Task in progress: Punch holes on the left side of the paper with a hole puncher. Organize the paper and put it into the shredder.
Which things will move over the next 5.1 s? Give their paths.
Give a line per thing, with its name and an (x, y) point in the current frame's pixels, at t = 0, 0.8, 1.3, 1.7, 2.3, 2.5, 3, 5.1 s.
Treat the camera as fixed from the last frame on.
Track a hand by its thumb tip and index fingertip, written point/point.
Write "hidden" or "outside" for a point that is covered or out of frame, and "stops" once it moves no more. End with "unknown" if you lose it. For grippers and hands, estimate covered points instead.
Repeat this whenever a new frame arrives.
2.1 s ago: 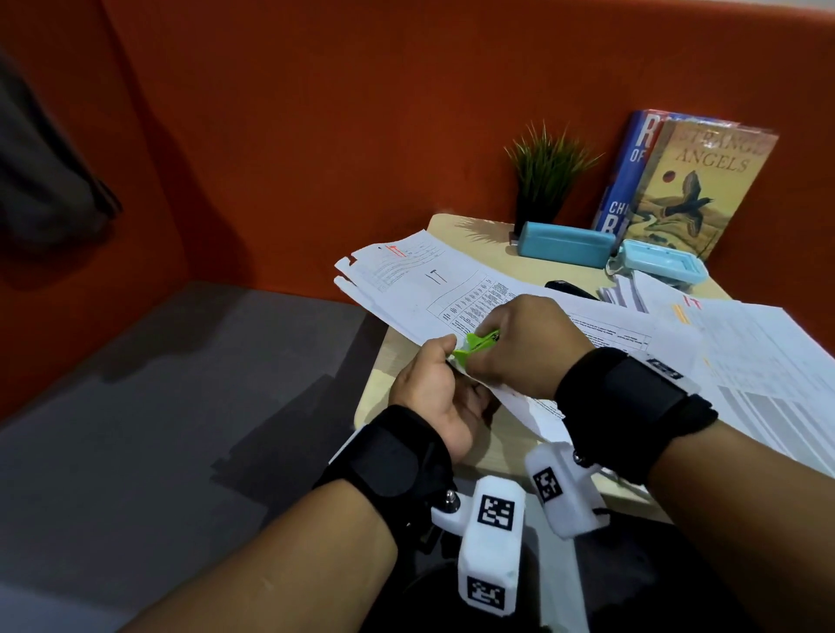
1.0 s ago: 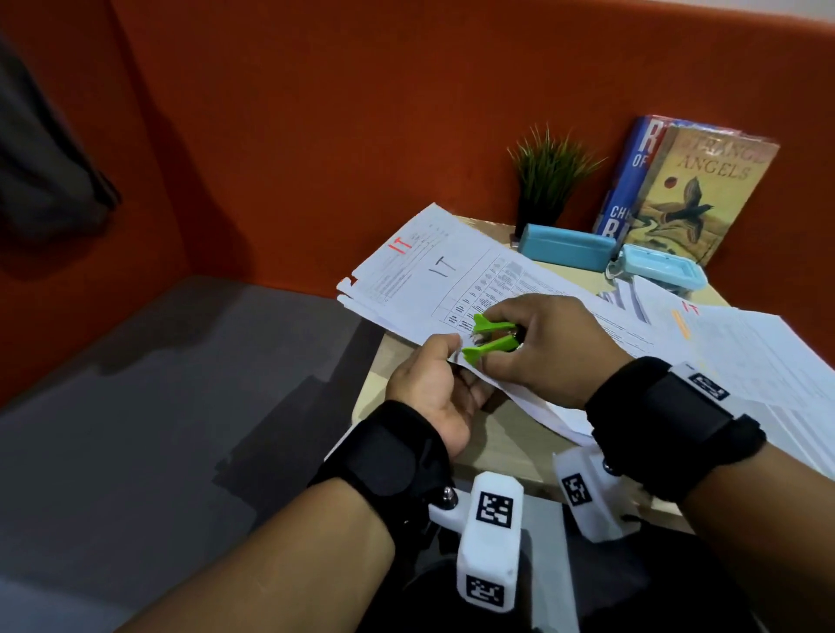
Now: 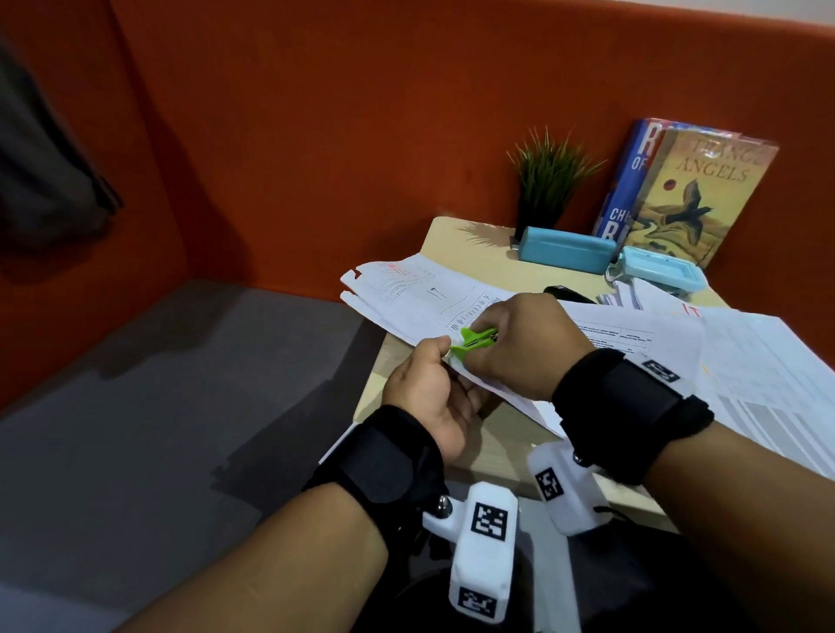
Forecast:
green staple remover: (475, 342) (472, 372) (465, 368) (478, 366) (501, 337) (503, 334) (515, 329) hidden
thin set of printed sheets marked IT: (509, 320) (522, 399) stops
left hand: (457, 347)/(473, 344) (438, 354)/(476, 359) (432, 366)/(475, 387) (428, 338)/(464, 347) (480, 322)/(488, 331) (475, 326)/(483, 334) (424, 324)/(482, 328) unknown
right hand: (464, 353)/(469, 338) (473, 403)/(439, 356) (475, 387)/(437, 343) (468, 393)/(449, 336) (489, 367)/(472, 321) (496, 363)/(486, 309) (503, 350)/(500, 297) unknown

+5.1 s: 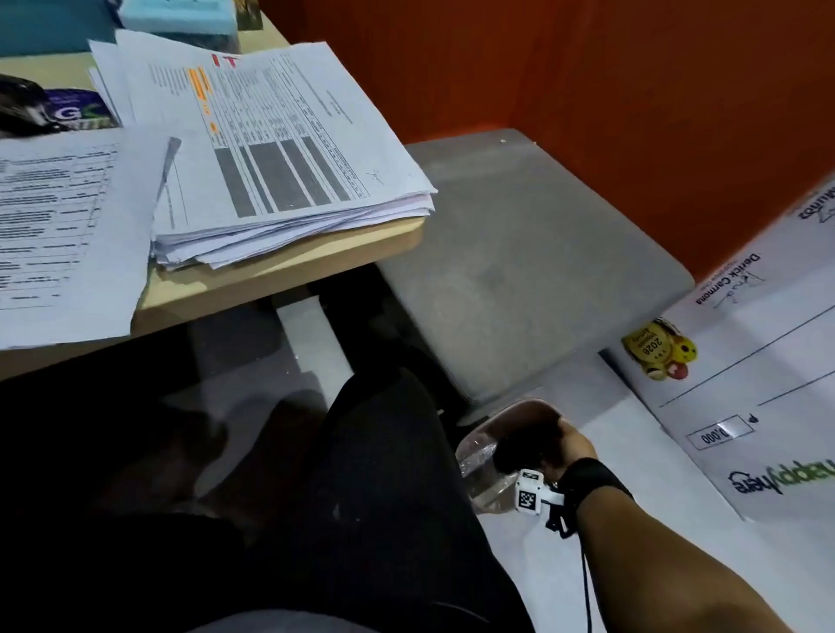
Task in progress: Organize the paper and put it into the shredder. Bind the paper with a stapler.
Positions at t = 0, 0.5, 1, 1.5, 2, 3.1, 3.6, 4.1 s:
green staple remover: hidden outside outside outside outside (56, 189) stops
thin set of printed sheets marked IT: (59, 228) (59, 228) (85, 257) (46, 262) outside outside outside outside

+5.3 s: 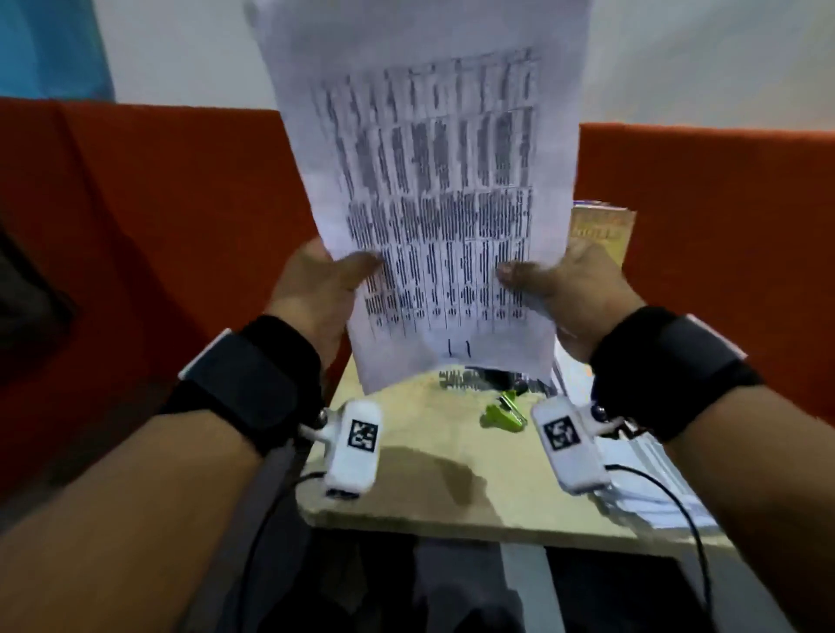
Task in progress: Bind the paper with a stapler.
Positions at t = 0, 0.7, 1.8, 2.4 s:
thin set of printed sheets marked IT: (437, 189) (401, 226) (341, 267) (390, 265)
black stapler: (496, 378) (496, 378) (471, 334) outside
left hand: (381, 252)/(371, 255) (311, 262)/(272, 252) (296, 223)/(302, 228) (351, 220)/(382, 214)
right hand: (495, 265)/(502, 256) (513, 237)/(516, 243) (474, 339)/(493, 333) outside

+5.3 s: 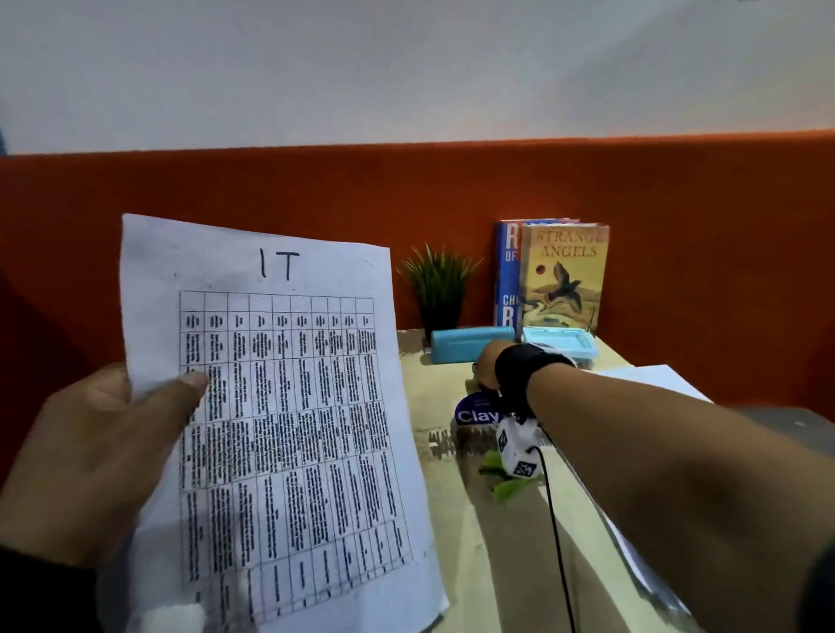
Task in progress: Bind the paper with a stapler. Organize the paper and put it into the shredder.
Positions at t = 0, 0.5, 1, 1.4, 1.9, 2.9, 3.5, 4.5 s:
green staple remover: (501, 475) (476, 471) (485, 463) (494, 456) (507, 445) stops
thin set of printed sheets marked IT: hidden hidden (430, 429) (693, 414) (693, 479) (696, 427) (677, 411) (619, 438)
thick stack of printed papers: (639, 392) (639, 392) (639, 392) (639, 392) outside outside outside (795, 475)

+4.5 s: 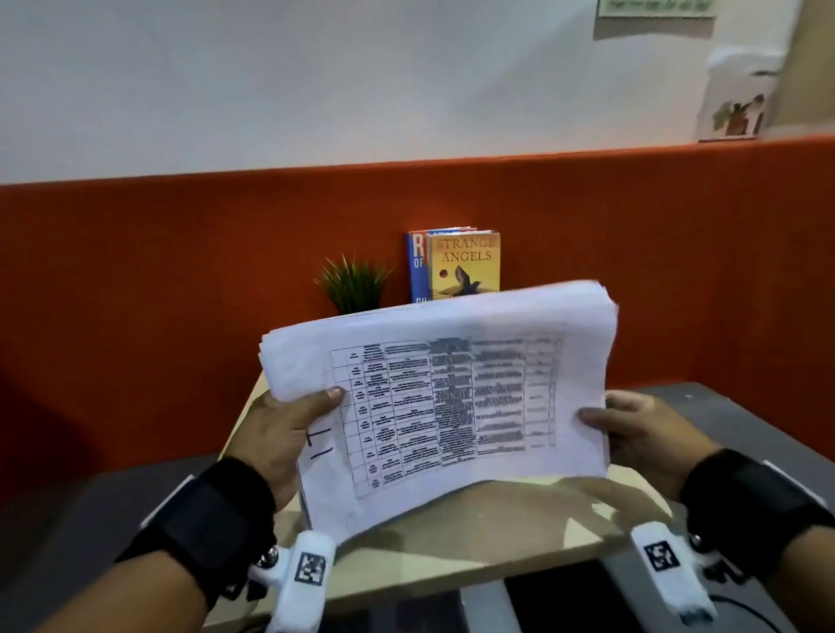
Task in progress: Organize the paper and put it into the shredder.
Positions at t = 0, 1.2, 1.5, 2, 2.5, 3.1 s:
thin set of printed sheets marked IT: (446, 405) (372, 274) (383, 389) (390, 375) (419, 340) (538, 403)
thick stack of printed papers: (446, 398) (366, 263) (377, 382) (386, 364) (420, 320) (552, 402)
left hand: (340, 394)/(345, 374) (323, 299)/(314, 277) (332, 382)/(326, 358) (350, 398)/(339, 352) (370, 361)/(340, 380) (374, 348)/(347, 242)
right hand: (584, 406)/(571, 400) (436, 273)/(444, 239) (428, 378)/(433, 342) (435, 384)/(437, 356) (518, 233)/(621, 70) (603, 363)/(606, 355)

